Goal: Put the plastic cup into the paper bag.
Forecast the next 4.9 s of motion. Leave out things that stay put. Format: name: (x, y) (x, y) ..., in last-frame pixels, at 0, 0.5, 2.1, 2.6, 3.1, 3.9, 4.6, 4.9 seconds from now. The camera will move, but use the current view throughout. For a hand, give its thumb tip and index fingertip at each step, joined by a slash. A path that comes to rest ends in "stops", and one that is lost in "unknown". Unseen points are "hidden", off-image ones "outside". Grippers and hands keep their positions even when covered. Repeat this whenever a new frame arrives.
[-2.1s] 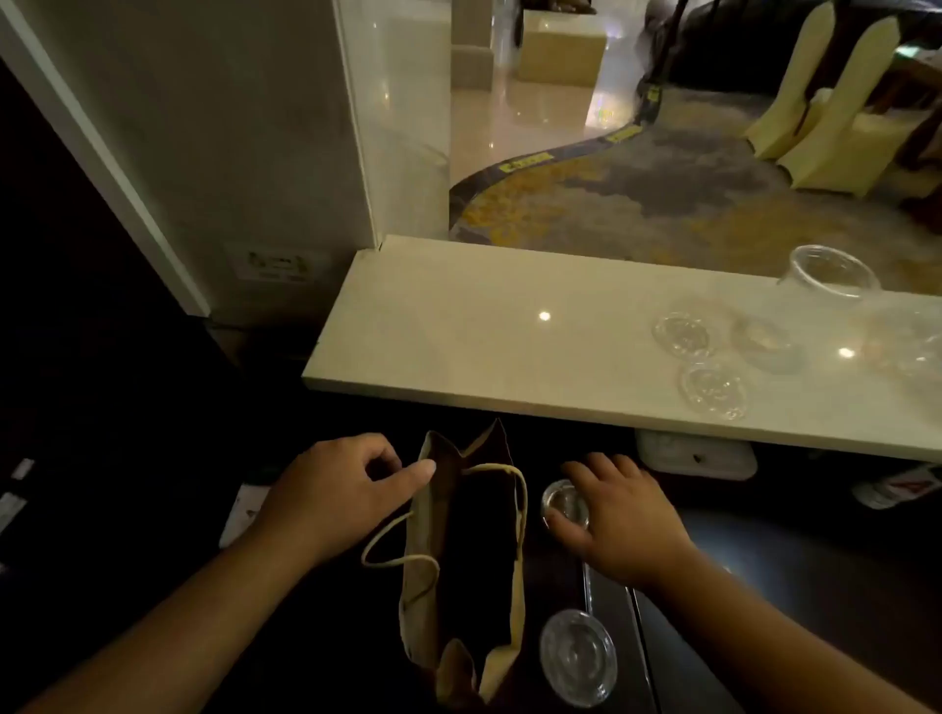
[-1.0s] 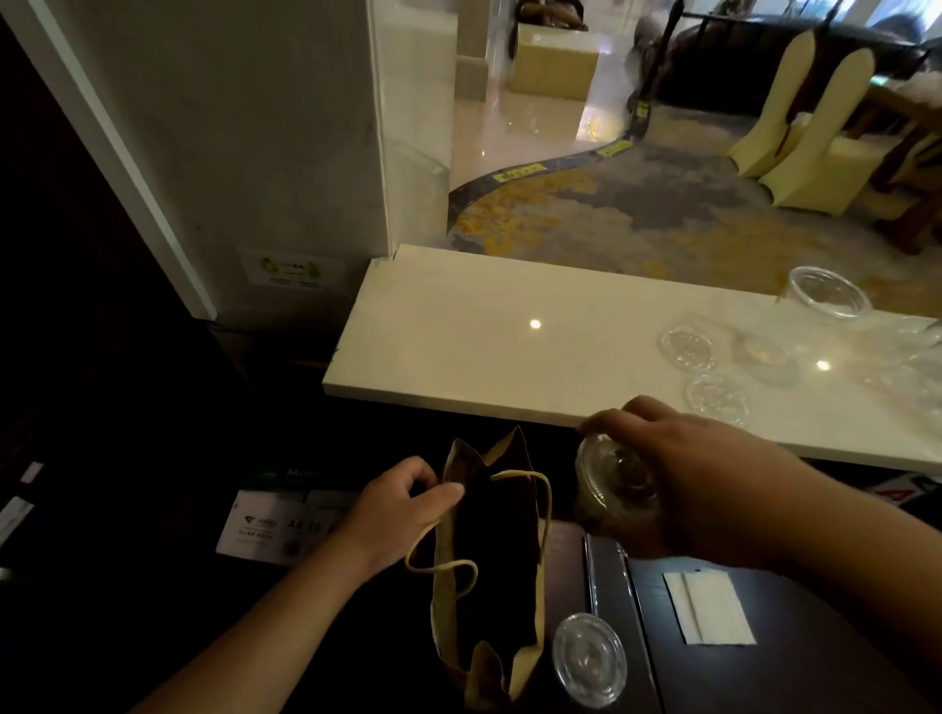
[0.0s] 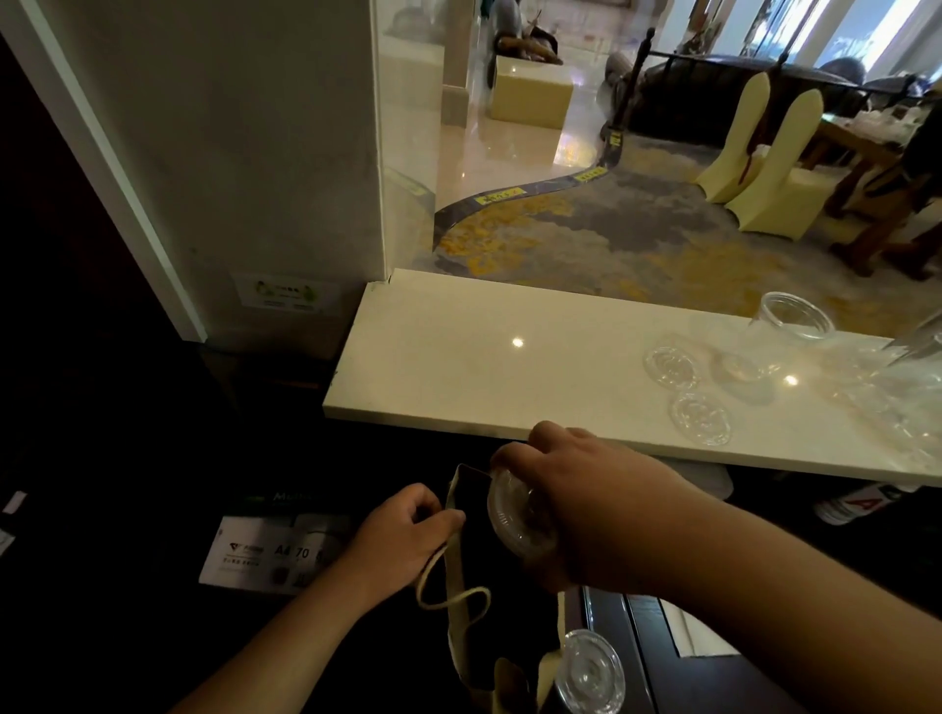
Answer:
brown paper bag with handles: (497, 596) (479, 638) (492, 587) (497, 560) (506, 556) (498, 561) (499, 561) (507, 559)
clear plastic cup with lid: (520, 515) (489, 579) hidden hidden hidden (488, 513) stops
clear plastic cup with lid: (589, 673) (589, 673) (589, 673) (589, 673) (589, 673) (592, 671) (606, 617) (638, 480)
left hand: (459, 510)/(443, 525) (467, 515)/(450, 522) (452, 515)/(464, 479) (458, 528)/(471, 485) (463, 483)/(480, 450) (454, 506)/(471, 486) (450, 504)/(463, 485) (460, 502)/(466, 481)
right hand: (535, 584)/(488, 456) (499, 660)/(442, 507) (475, 549)/(479, 528) unknown

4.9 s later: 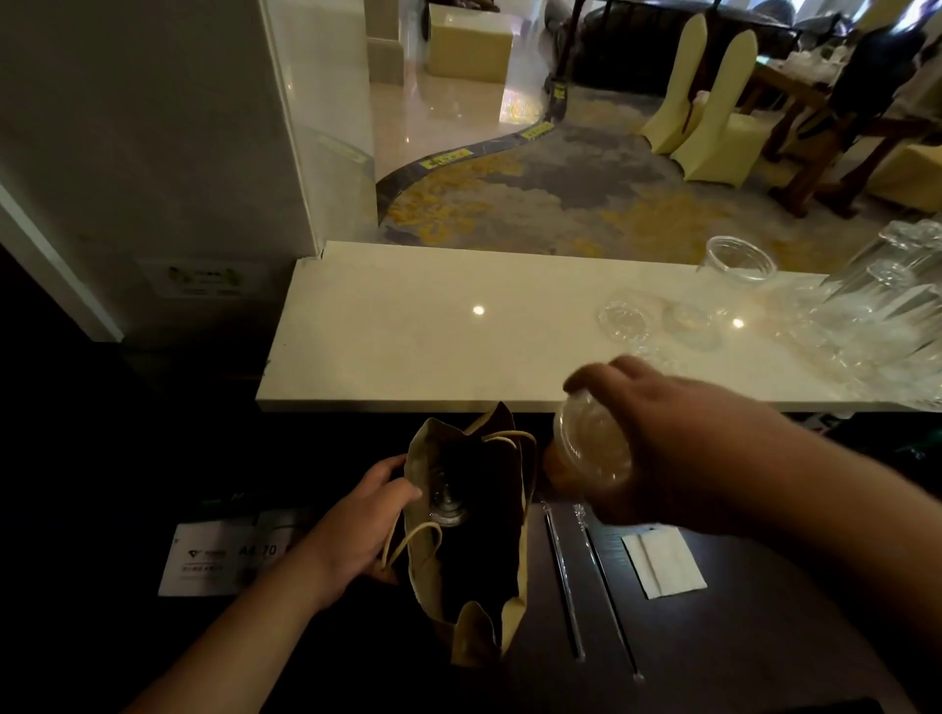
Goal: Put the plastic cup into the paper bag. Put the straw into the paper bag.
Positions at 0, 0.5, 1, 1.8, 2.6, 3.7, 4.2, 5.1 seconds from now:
brown paper bag with handles: (469, 537) (449, 571) (448, 567) (462, 541) stops
clear plastic cup with lid: (592, 445) (449, 500) (445, 536) hidden hidden (456, 578) stops
wrapped black straw: (564, 581) (564, 581) (564, 581) (564, 581) (564, 581) (564, 581) (581, 576) (600, 504)
left hand: (416, 485)/(422, 462) (410, 482)/(418, 460) (409, 486)/(419, 460) (411, 494)/(424, 463) (419, 506)/(425, 474) (418, 492)/(429, 472) stops
right hand: (578, 523)/(558, 381) (461, 569)/(420, 439) (453, 566)/(449, 497) (453, 571)/(440, 521) (440, 562)/(441, 523) (594, 510)/(599, 519) (560, 584)/(568, 575) (578, 526)/(586, 520)

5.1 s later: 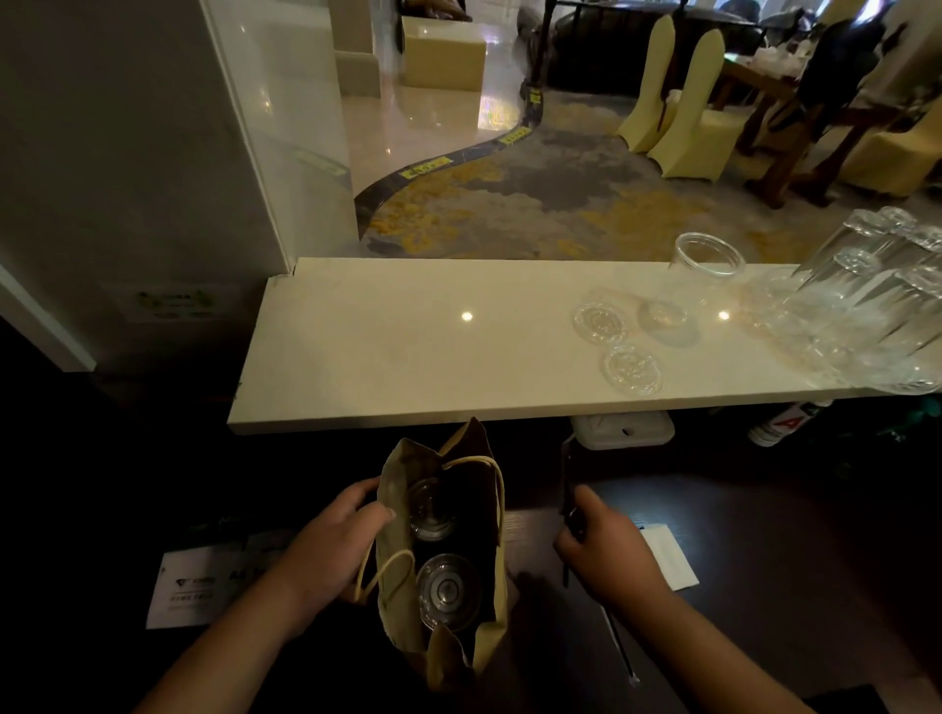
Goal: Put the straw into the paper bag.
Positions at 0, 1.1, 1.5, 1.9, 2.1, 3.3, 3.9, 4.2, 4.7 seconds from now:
brown paper bag with handles: (443, 556) (444, 569) (419, 563) (427, 566) (433, 561) (437, 554) (443, 556) stops
wrapped black straw: (568, 512) (401, 432) hidden hidden hidden hidden (441, 559) stops
wrapped black straw: (614, 636) (614, 636) (614, 636) (614, 636) (614, 636) (614, 636) (614, 636) (614, 636) (603, 595)
right hand: (562, 532)/(569, 525) (423, 441)/(425, 430) (401, 550)/(389, 514) (421, 509)/(419, 502) (422, 515)/(422, 511) (423, 530)/(421, 519) (571, 434)/(582, 442) (593, 525)/(602, 528) (610, 575)/(603, 576)

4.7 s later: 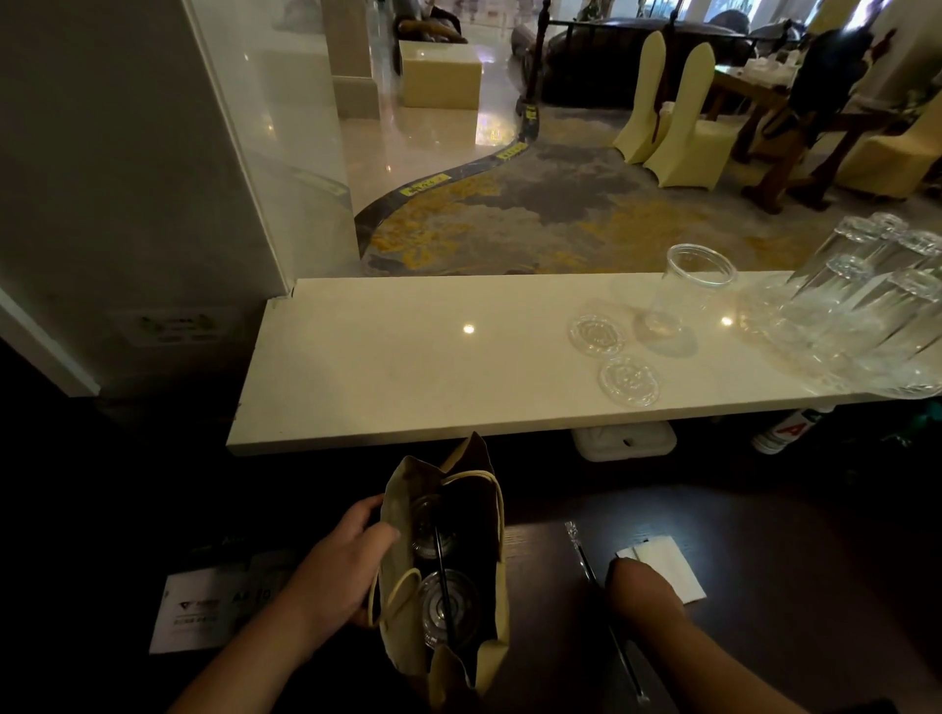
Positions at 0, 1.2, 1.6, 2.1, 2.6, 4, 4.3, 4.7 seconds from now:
brown paper bag with handles: (443, 570) (443, 571) (448, 571) (430, 590) (417, 584) (449, 582) stops
wrapped black straw: (606, 611) (589, 443) (422, 354) (350, 510) hidden hidden hidden hidden
left hand: (396, 528)/(403, 504) (396, 521)/(405, 499) (392, 525)/(405, 504) (399, 513)/(405, 501) (399, 513)/(407, 502) (396, 519)/(408, 497) (402, 517)/(409, 497) (408, 513)/(410, 499)
right hand: (614, 589)/(608, 591) (560, 464)/(571, 471) (472, 363)/(469, 376) (392, 493)/(399, 503) (392, 523)/(384, 512) (437, 543)/(443, 529) (438, 545)/(445, 531) (424, 516)/(427, 509)

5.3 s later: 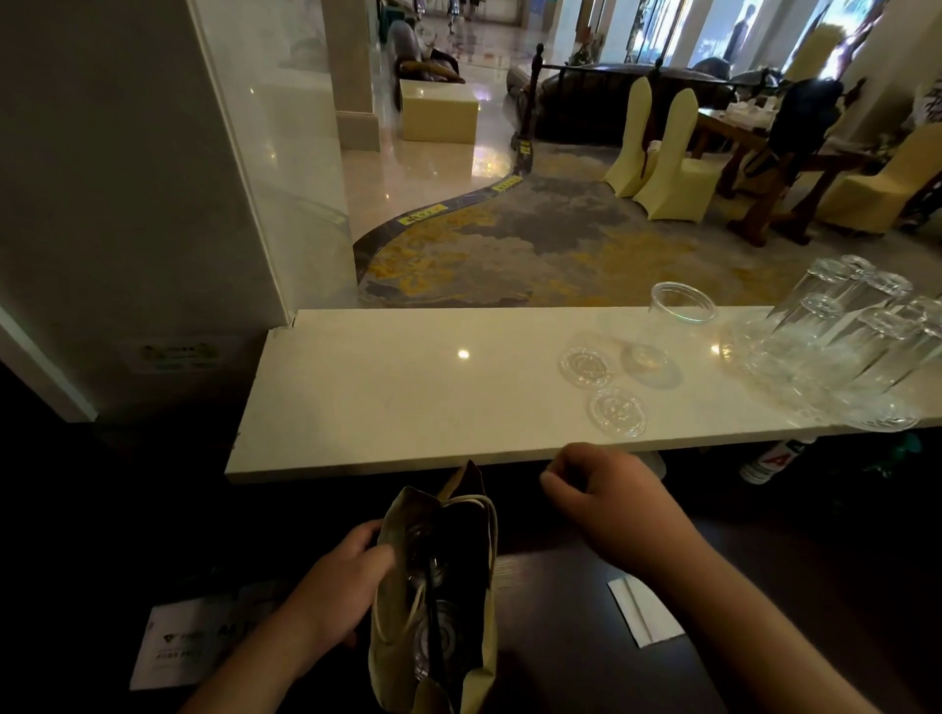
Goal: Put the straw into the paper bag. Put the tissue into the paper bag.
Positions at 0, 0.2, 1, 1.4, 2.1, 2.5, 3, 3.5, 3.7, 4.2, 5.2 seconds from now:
brown paper bag with handles: (434, 596) (435, 600) (433, 601) (437, 602) (427, 601) (429, 601) (433, 598) (432, 596) (432, 595) (415, 611) (433, 608)
white folded tissue: (646, 611) (646, 611) (653, 597) (601, 597) (547, 607) (545, 615) (571, 566) (540, 500) (522, 461) (389, 506) hidden
right hand: (546, 476)/(558, 493) (575, 524)/(584, 536) (609, 629)/(622, 572) (551, 657)/(557, 587) (557, 629)/(550, 609) (564, 622)/(555, 616) (576, 579)/(595, 588) (552, 514)/(562, 516) (536, 466)/(548, 471) (403, 565)/(416, 543) (422, 564)/(430, 550)

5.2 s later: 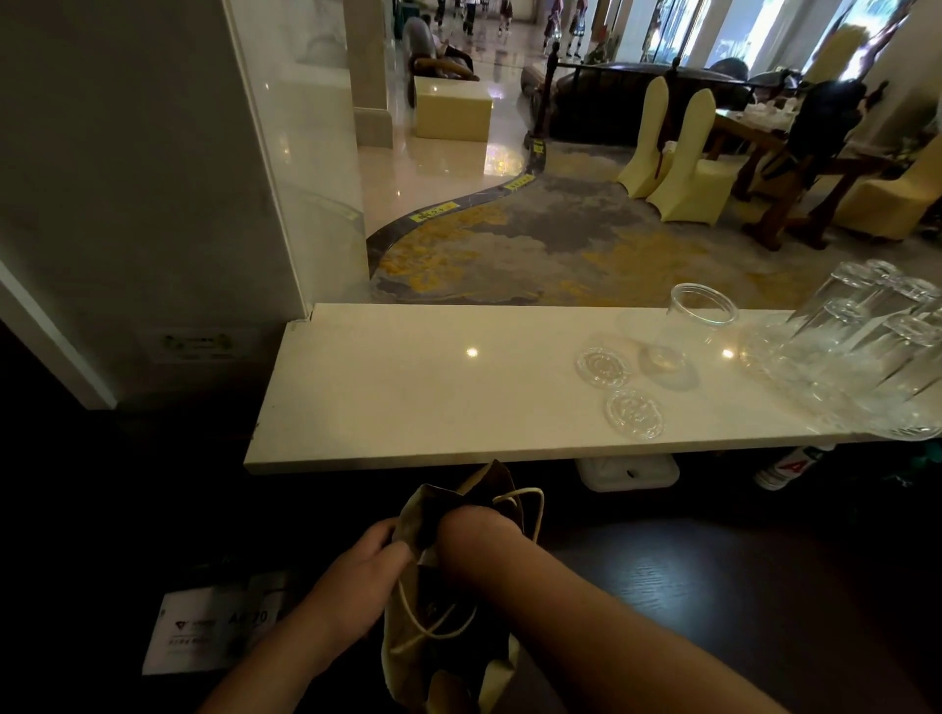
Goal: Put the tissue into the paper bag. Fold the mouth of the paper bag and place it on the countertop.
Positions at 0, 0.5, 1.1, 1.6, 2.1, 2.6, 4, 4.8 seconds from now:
brown paper bag with handles: (449, 604) (448, 605) (454, 602) (460, 594) (461, 614) (473, 603) (441, 569) (450, 575)
left hand: (409, 546)/(426, 532) (398, 550)/(416, 538) (411, 540)/(430, 537) (412, 531)/(430, 529) (453, 525)/(498, 548) (423, 520)/(478, 557) (387, 521)/(381, 522) (368, 551)/(360, 550)
right hand: (437, 560)/(444, 546) (429, 584)/(441, 579) (424, 496)/(430, 494) (547, 465)/(555, 448) (460, 528)/(428, 546) (468, 533)/(467, 548) (521, 513)/(511, 518) (531, 532)/(534, 530)

